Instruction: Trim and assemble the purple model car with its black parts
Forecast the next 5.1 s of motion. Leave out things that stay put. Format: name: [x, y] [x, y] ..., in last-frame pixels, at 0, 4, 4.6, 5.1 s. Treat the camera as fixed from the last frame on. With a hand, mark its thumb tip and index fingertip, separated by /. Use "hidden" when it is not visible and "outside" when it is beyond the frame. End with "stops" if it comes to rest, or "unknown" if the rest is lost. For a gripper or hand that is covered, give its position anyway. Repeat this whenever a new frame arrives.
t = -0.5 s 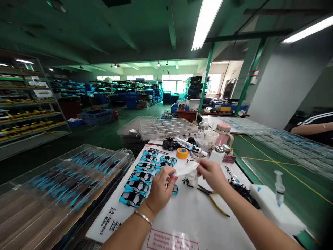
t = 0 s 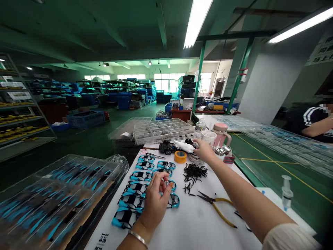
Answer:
white tissue: [185, 146] [194, 158] stops
left hand: [170, 182]/[170, 177] outside outside outside
right hand: [192, 147]/[192, 142] [221, 178]/[219, 185] [219, 177]/[219, 185] [217, 179]/[217, 186]

